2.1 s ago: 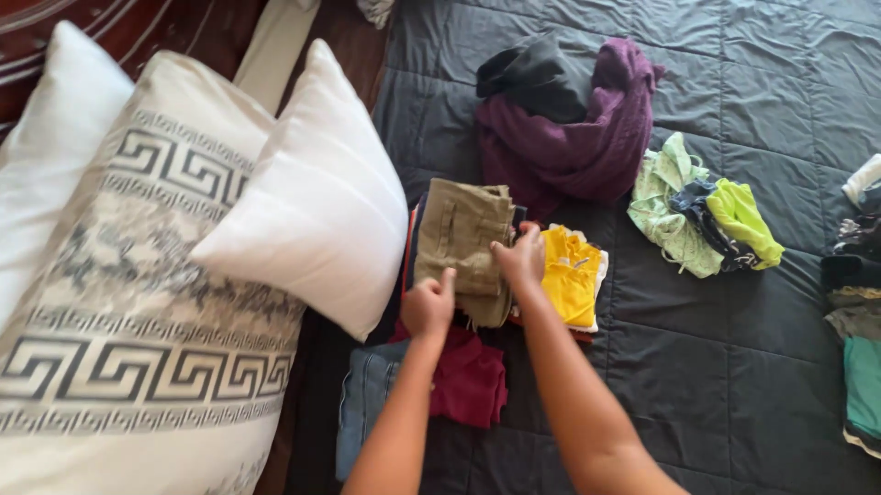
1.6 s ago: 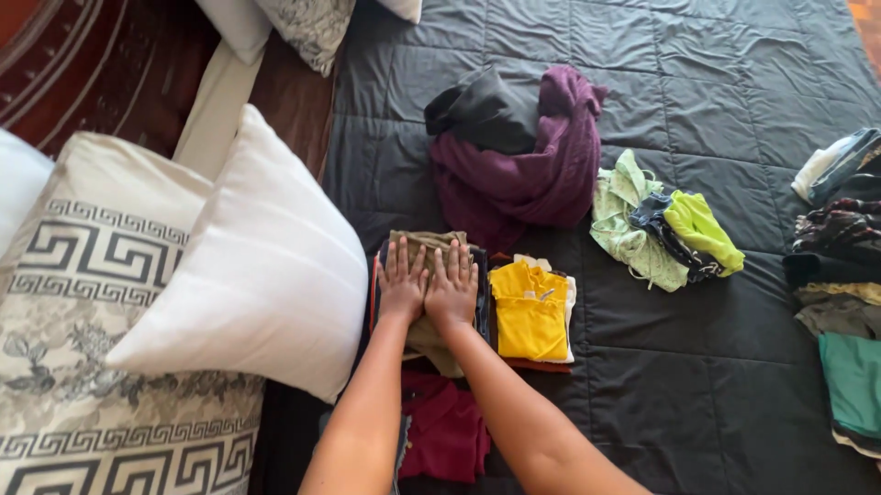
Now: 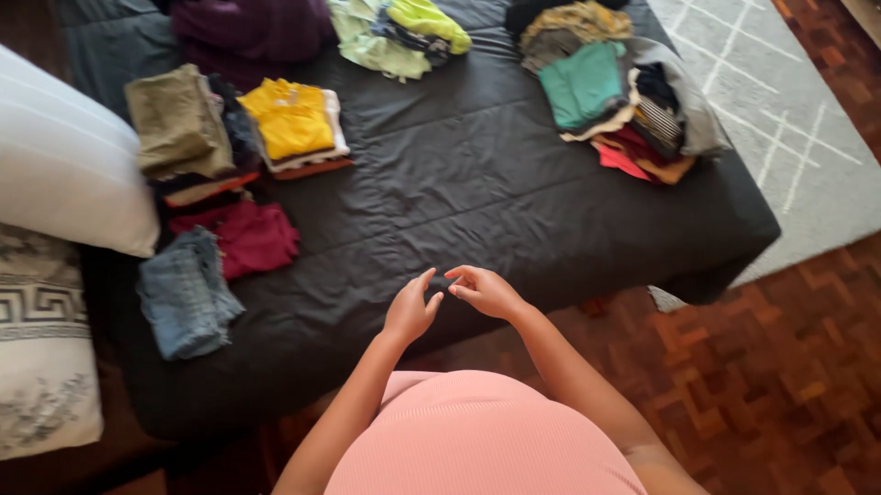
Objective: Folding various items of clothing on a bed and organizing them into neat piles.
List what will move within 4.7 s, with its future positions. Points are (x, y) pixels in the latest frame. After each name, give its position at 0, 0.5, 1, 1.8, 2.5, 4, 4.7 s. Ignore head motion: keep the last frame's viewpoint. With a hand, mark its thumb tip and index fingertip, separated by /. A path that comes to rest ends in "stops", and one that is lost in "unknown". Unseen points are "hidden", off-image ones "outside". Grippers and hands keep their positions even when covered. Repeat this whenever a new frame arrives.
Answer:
folded stack of white, grey and teal clothes: (586, 87) (586, 87) (586, 87) (577, 82) (547, 93) (464, 69) (521, 52)
left hand: (441, 294)/(432, 269) (532, 314)/(524, 287) (576, 263)/(574, 240) (525, 212)/(511, 198) (519, 194)/(509, 189) (431, 162)/(424, 172) (542, 198)/(522, 198)
right hand: (452, 290)/(447, 278) (532, 306)/(524, 296) (570, 269)/(564, 262) (584, 104)/(599, 115) (531, 176)/(521, 167) (551, 165)/(549, 154) (755, 94)/(747, 92)

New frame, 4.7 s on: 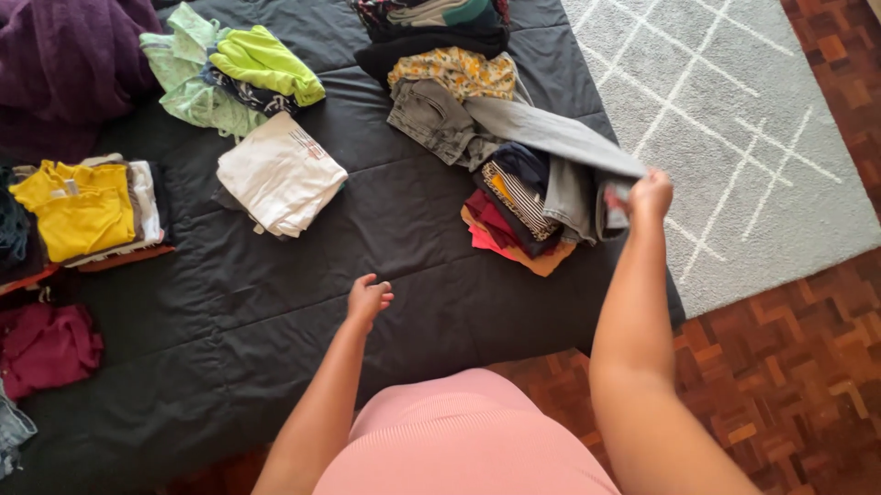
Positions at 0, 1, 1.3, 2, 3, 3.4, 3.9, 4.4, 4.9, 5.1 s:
grey jeans: (544, 138) (522, 130) (523, 124) stops
folded stack of navy, striped and red clothes: (516, 206) (516, 206) (516, 206) (498, 233) (516, 210) (501, 209) stops
clothes stack with patterned pom-pom fleece: (436, 25) (436, 25) (436, 25) (436, 25) (436, 25) (436, 25) (389, 68) (384, 81) stops
left hand: (388, 282)/(374, 273) (404, 300)/(394, 295) (400, 301)/(392, 298) (397, 291)/(394, 290) (390, 298)/(389, 296) (388, 291)/(388, 289) (388, 290)/(385, 299) (431, 230)/(423, 239) (442, 233)/(439, 241) (449, 241)/(450, 253)
right hand: (646, 176)/(643, 167) (594, 190)/(594, 185) (573, 161)/(566, 150) (438, 250)/(451, 203) (464, 225)/(472, 178) (442, 138)/(450, 96) (383, 144)/(386, 120) (421, 112)/(410, 108) (440, 50)/(459, 33) (432, 75)/(434, 57)

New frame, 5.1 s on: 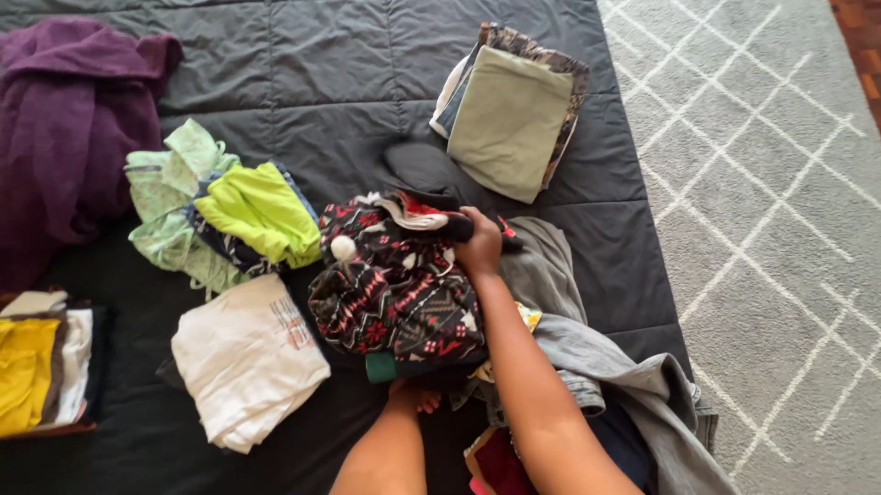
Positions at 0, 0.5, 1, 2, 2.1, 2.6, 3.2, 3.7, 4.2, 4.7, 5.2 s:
black shorts with white trim: (429, 193) (424, 225) outside outside outside outside hidden outside outside outside outside
red elephant-print shorts: (420, 210) (444, 221) (304, 437) (400, 414) stops
plain black folded garment: (482, 234) (486, 244) outside hidden hidden hidden hidden hidden hidden (285, 411) (285, 411)
left hand: (447, 391)/(446, 410) (457, 380)/(463, 401) (402, 394)/(416, 404) outside/(314, 486) outside outside outside outside outside outside outside
right hand: (452, 227)/(458, 208) (457, 234)/(466, 221) outside/(380, 465) outside outside outside outside outside outside outside outside/(319, 487)

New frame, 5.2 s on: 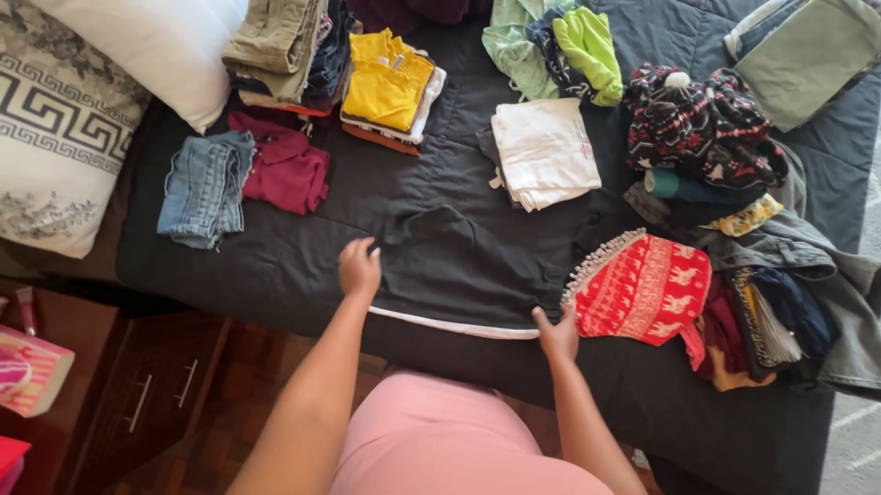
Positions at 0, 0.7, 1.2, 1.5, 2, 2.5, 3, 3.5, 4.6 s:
black shorts with white trim: (465, 272) (441, 243) (427, 236) (431, 246) (424, 242) (401, 250) (383, 258) (392, 306) (202, 236)
left hand: (377, 248)/(368, 237) (443, 223)/(442, 229) (418, 265)/(423, 252) (407, 260)/(407, 247) (394, 261)/(378, 247) (412, 255)/(404, 243) (397, 265)/(412, 260) (403, 290)/(424, 278) (235, 229)/(255, 192)
right hand: (535, 309)/(568, 303) (505, 276)/(535, 268) (462, 258)/(455, 230) (450, 227)/(458, 211) (474, 221)/(473, 212) (433, 266)/(459, 252) (326, 331)/(321, 314) (473, 291)/(528, 253) (340, 223)/(341, 213)

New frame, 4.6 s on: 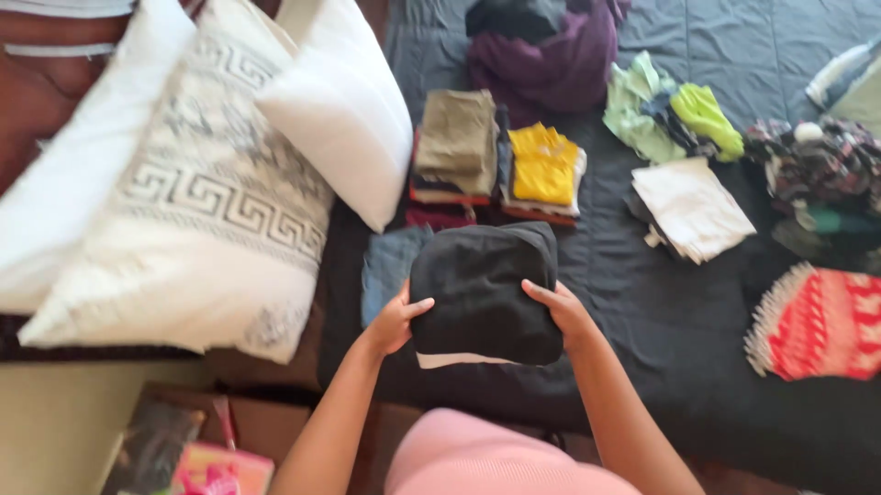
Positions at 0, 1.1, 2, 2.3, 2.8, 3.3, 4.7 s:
black shorts with white trim: (485, 296) (452, 155) (392, 132) stops
red elephant-print shorts: (819, 323) (819, 323) (819, 323) (819, 323) (819, 323) (767, 297) (610, 306)
left hand: (430, 299)/(431, 266) (402, 156)/(395, 148) (442, 235)/(439, 223) (491, 297)/(494, 285) (583, 344)/(586, 327) (609, 368)/(606, 356) (530, 328)/(553, 316)
right hand: (528, 283)/(515, 276) (481, 144)/(481, 144) (473, 261)/(476, 254) (493, 298)/(491, 294) (614, 341)/(624, 338) (771, 319)/(792, 328) (531, 354)/(541, 335)

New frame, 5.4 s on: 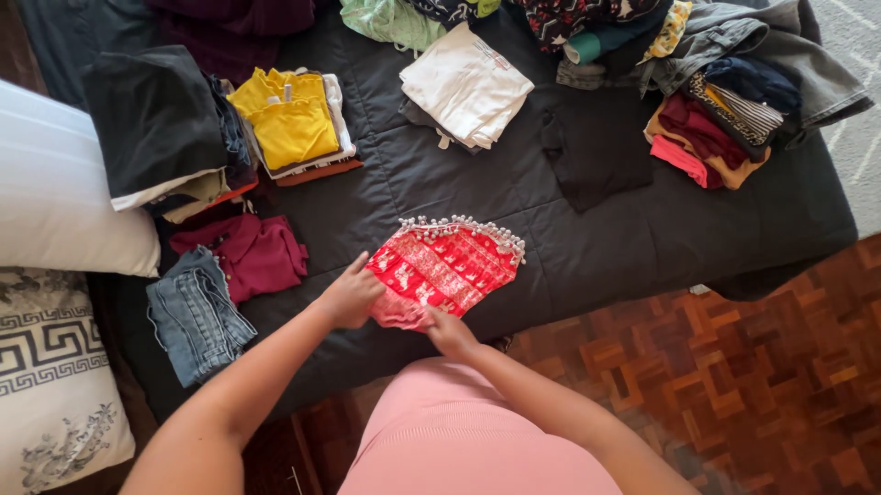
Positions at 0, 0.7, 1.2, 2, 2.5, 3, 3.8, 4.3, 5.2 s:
red elephant-print shorts: (443, 269) (453, 232) (451, 240) (563, 390) (532, 452) (291, 419) (100, 259) (105, 166) (75, 156)
left hand: (364, 311)/(377, 296) (434, 205)/(430, 198) (457, 315)/(458, 269) (447, 323)/(468, 299) (460, 326)/(467, 311) (306, 344)/(325, 327) (144, 212)/(166, 194) (132, 167)/(130, 167) (195, 140)/(140, 112)
right hand: (426, 324)/(421, 315) (491, 245)/(495, 238) (484, 278)/(467, 256) (501, 281)/(492, 274) (485, 232)/(435, 257) (381, 282)/(358, 287) (231, 192)/(213, 189) (197, 137)/(201, 123) (270, 277)/(270, 238)

